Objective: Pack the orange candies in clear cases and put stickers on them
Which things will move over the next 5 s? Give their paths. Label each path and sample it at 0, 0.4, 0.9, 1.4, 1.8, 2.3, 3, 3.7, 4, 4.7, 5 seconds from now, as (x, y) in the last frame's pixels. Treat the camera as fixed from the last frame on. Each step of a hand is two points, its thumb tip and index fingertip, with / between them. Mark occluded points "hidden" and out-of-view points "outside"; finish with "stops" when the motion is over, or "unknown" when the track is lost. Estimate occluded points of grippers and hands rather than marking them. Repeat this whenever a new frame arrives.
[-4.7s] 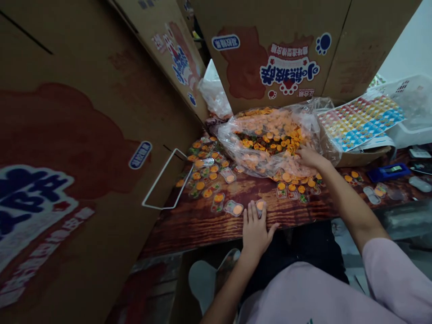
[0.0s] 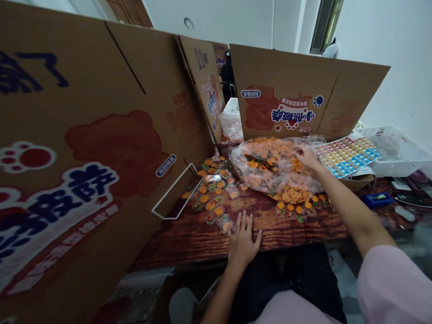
clear case with orange candy: (280, 208) (280, 208) (280, 207) (278, 233) (283, 234) (282, 234) (286, 240) (252, 239) (245, 224) (242, 220) (242, 220)
clear case with orange candy: (290, 210) (290, 210) (290, 210) (290, 210) (290, 210) (290, 210) (290, 210) (290, 210) (290, 210) (285, 217) (286, 234)
clear plastic lid: hidden hidden (325, 234) (304, 233) (283, 221) (281, 231) hidden hidden hidden hidden hidden
clear plastic lid: hidden hidden hidden (274, 213) (274, 213) (274, 213) (274, 213) (276, 216) (285, 228) (321, 230) (297, 228)
left hand: (257, 230)/(252, 216) (283, 225)/(275, 212) (283, 212)/(277, 199) (274, 242)/(276, 222) (280, 242)/(279, 220) (281, 241)/(283, 231) (287, 256)/(285, 234) (271, 259)/(259, 236) (258, 235)/(247, 221) (282, 224)/(283, 215) (277, 240)/(279, 229)
right hand: (292, 153)/(292, 152) (299, 161)/(299, 163) (329, 227)/(325, 228) (308, 229)/(302, 227) (283, 225)/(277, 222) (288, 244)/(282, 237) (287, 255)/(283, 235) (271, 230)/(270, 226) (287, 237)/(284, 233) (320, 240)/(323, 238) (296, 236)/(295, 235)

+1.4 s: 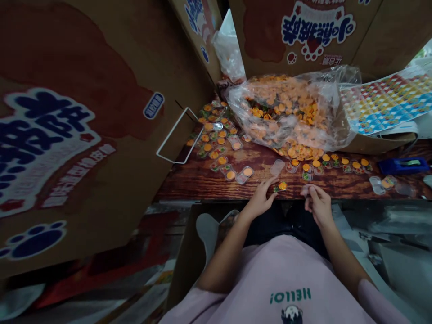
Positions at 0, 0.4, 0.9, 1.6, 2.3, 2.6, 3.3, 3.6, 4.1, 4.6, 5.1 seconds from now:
clear case with orange candy: (279, 187) (284, 189) (283, 189) (287, 194) (254, 189) (247, 175) (244, 171) stops
clear case with orange candy: (294, 166) (294, 166) (294, 166) (294, 166) (294, 166) (294, 166) (289, 173) (286, 189) (280, 189) (285, 188) (285, 188)
clear plastic lid: (306, 191) (286, 176) (283, 185) hidden hidden hidden hidden hidden hidden hidden hidden
clear plastic lid: (277, 167) (277, 167) (277, 167) (277, 167) (279, 171) (287, 183) (325, 192) (298, 186) (280, 187) hidden hidden
left hand: (275, 194)/(278, 177) (281, 195)/(281, 176) (281, 194)/(285, 186) (286, 207)/(287, 188) (271, 206)/(261, 187) (260, 186)/(250, 172) (285, 180)/(287, 171) (278, 193)/(281, 183) (278, 192)/(280, 180) (284, 204)/(281, 186) (289, 207)/(287, 189)
right hand: (310, 188)/(305, 185) (286, 181)/(279, 177) (288, 198)/(283, 191) (286, 206)/(284, 189) (273, 183)/(273, 179) (288, 191)/(285, 187) (322, 200)/(325, 199) (297, 193)/(296, 192) (286, 193)/(280, 192) (288, 204)/(285, 189) (284, 202)/(285, 184)

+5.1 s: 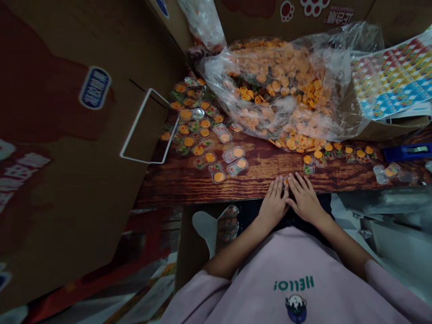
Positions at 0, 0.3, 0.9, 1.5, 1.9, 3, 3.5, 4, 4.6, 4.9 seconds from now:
clear case with orange candy: (286, 183) (285, 186) (277, 187) (261, 183) (225, 153) (234, 142) stops
clear case with orange candy: (308, 165) (308, 165) (308, 165) (308, 165) (308, 165) (301, 164) (290, 178) stops
clear plastic lid: hidden hidden hidden hidden hidden hidden (328, 116) (287, 174) stops
left hand: (289, 201)/(287, 183) (291, 202)/(285, 187) (273, 188)/(277, 184) (258, 176)/(261, 185) (235, 155)/(233, 154) (299, 172)/(300, 160) (284, 180)/(289, 169) (284, 181)/(283, 165) (283, 182)/(284, 175) (283, 182)/(282, 172)
right hand: (285, 198)/(285, 178) (288, 197)/(284, 184) (283, 192)/(279, 191) (265, 190)/(266, 192) (291, 127)/(289, 128) (298, 120)/(301, 114) (321, 123)/(323, 112) (296, 183)/(295, 177) (298, 184)/(295, 176) (294, 186)/(292, 178)

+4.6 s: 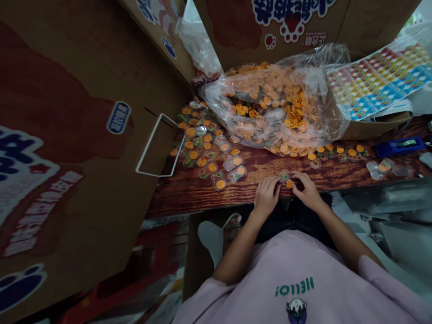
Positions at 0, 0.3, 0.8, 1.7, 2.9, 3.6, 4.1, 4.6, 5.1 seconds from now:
clear case with orange candy: (286, 183) (286, 182) (284, 181) (282, 180) (285, 213) (267, 208) (210, 159) (213, 151) (213, 151)
left hand: (280, 185)/(280, 178) (280, 185)/(278, 175) (282, 192)/(284, 177) (278, 184)/(280, 170) (282, 222)/(284, 220) (261, 194)/(263, 200) (223, 169)/(213, 156) (268, 189)/(265, 177) (323, 179)/(320, 161)
right hand: (294, 185)/(290, 178) (291, 187)/(287, 180) (289, 190)/(281, 181) (285, 184)/(282, 179) (289, 217)/(285, 212) (267, 204)/(266, 207) (277, 116)/(279, 108) (287, 102)/(292, 104) (354, 160)/(348, 159)

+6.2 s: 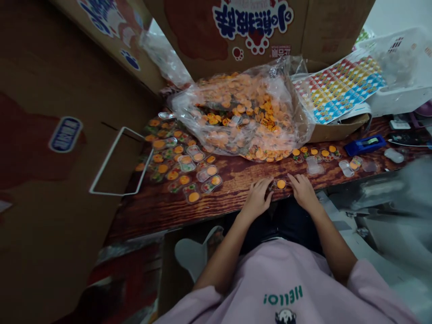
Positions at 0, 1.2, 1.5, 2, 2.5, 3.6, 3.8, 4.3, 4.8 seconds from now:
clear case with orange candy: (278, 184) (270, 187) (270, 188) (271, 187) (267, 188) (259, 190) (243, 187) (234, 179) (234, 179)
clear case with orange candy: (297, 156) (297, 156) (297, 156) (297, 156) (297, 156) (297, 156) (297, 156) (298, 158) (286, 176)
clear plastic lid: (315, 168) (315, 168) (315, 168) (315, 168) (315, 168) (311, 165) (311, 167) (326, 193) (317, 196)
left hand: (273, 191)/(275, 179) (269, 192)/(270, 182) (270, 194)/(268, 181) (266, 190)/(266, 182) (260, 190)/(261, 184) (272, 204)/(267, 188) (256, 197)/(250, 184) (307, 177)/(299, 162) (282, 183)/(283, 174)
right hand: (292, 183)/(287, 173) (272, 195)/(269, 177) (278, 195)/(273, 184) (276, 182)/(272, 184) (271, 186)/(270, 186) (308, 169)/(314, 167) (311, 172)/(313, 169) (320, 190)/(329, 184) (309, 193)/(315, 185)

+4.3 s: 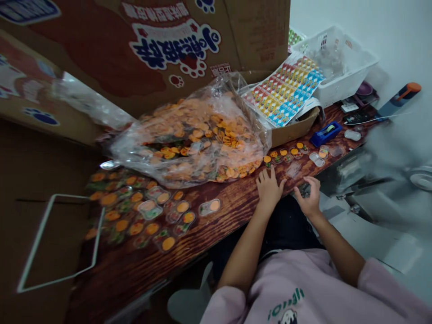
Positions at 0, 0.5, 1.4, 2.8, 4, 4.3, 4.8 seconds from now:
clear case with orange candy: (269, 163) (263, 184) (260, 193) (256, 194) (264, 196) (256, 199) (237, 231)
clear plastic lid: (303, 188) (295, 194) (256, 194) hidden hidden hidden hidden
left hand: (283, 179)/(272, 167) (261, 192)/(260, 183) (255, 202)/(255, 190) (254, 201)/(254, 190) (266, 200)/(263, 190) (255, 202)/(259, 193) (229, 238)/(242, 224)
right hand: (297, 188)/(303, 179) (288, 194)/(291, 185) (265, 197)/(258, 191) (262, 198)/(257, 195) (269, 199)/(264, 192) (259, 203)/(258, 195) (247, 233)/(244, 231)

